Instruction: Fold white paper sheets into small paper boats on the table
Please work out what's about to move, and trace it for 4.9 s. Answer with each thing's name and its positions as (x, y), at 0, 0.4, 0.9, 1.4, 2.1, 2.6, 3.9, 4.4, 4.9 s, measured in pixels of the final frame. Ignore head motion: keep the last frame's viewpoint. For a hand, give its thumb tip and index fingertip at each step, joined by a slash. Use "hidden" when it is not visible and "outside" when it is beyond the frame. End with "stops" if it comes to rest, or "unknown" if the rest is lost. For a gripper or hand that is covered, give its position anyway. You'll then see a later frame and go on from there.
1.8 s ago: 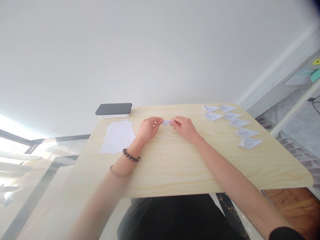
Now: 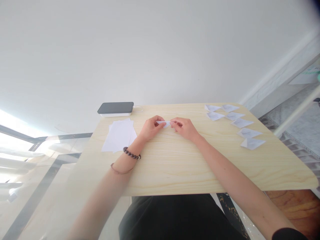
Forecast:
left hand: (165, 124)/(164, 123) (165, 121)/(165, 122) (167, 123)/(166, 119) (162, 118)/(164, 123) (156, 113)/(160, 114) (159, 114)/(164, 114) (163, 119)/(164, 119) (164, 119)/(164, 118) (166, 121)/(164, 121)
right hand: (172, 124)/(170, 126) (172, 122)/(171, 125) (173, 121)/(171, 125) (172, 123)/(175, 129) (169, 127)/(170, 131) (170, 126)/(171, 129) (175, 117)/(170, 122) (177, 115)/(170, 121) (174, 121)/(169, 123)

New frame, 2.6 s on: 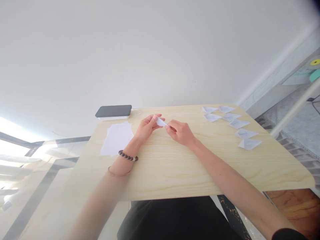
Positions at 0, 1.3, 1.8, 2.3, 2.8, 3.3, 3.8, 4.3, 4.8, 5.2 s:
left hand: (156, 117)/(161, 117) (161, 122)/(162, 121) (162, 122)/(162, 120) (164, 123)/(162, 124) (166, 126)/(166, 123) (165, 128)/(165, 121) (164, 121)/(169, 124) (166, 123)/(170, 127) (164, 121)/(168, 126) (165, 123)/(167, 128)
right hand: (168, 128)/(169, 131) (173, 119)/(168, 124) (174, 117)/(168, 123) (171, 124)/(167, 125) (169, 124)/(167, 126) (168, 126)/(168, 126) (169, 125)/(170, 128) (168, 127)/(167, 125) stops

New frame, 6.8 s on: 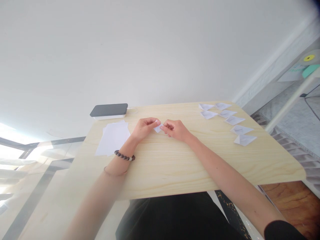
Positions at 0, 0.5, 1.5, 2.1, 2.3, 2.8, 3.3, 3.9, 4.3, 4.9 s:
small folded white paper boat: (158, 127) (162, 124) (161, 124) (161, 123) (163, 122) (165, 126) (164, 127) (162, 128) (161, 128) (161, 125)
right hand: (162, 129)/(165, 132) (166, 126)/(166, 129) (166, 124)/(164, 125) (166, 123)/(165, 124) (168, 122)/(166, 121) (167, 122)/(167, 125) (166, 124)/(166, 127) (164, 126)/(165, 127) (163, 128)/(166, 132) (161, 130)/(164, 133)

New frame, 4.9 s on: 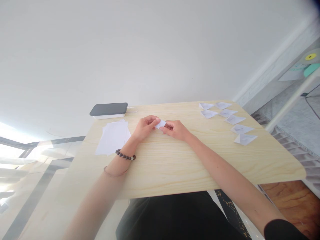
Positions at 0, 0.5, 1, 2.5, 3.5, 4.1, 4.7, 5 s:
left hand: (160, 120)/(161, 122) (159, 121)/(160, 124) (159, 120)/(161, 123) (160, 122)/(160, 126) (158, 120)/(159, 123) (161, 122)/(161, 126) (160, 124)/(161, 129) (161, 123)/(162, 123)

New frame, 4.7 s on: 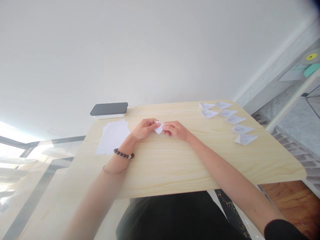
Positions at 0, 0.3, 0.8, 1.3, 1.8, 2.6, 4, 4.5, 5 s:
small folded white paper boat: (159, 127) (159, 124) (161, 124) (163, 127) (162, 120) (160, 120) (163, 120) (162, 119) (161, 120)
left hand: (160, 124)/(161, 128) (161, 123)/(162, 123) (161, 121)/(162, 123) (163, 124)/(163, 124) (156, 116)/(156, 117) (160, 125)/(161, 119) (158, 123)/(158, 123) (158, 121)/(158, 121) (161, 125)/(156, 124)
right hand: (164, 127)/(165, 134) (164, 124)/(165, 131) (165, 123)/(165, 126) (166, 123)/(164, 124) (170, 116)/(168, 117) (168, 119)/(165, 119) (171, 118)/(165, 116) (167, 121)/(168, 122) (166, 123)/(167, 124)

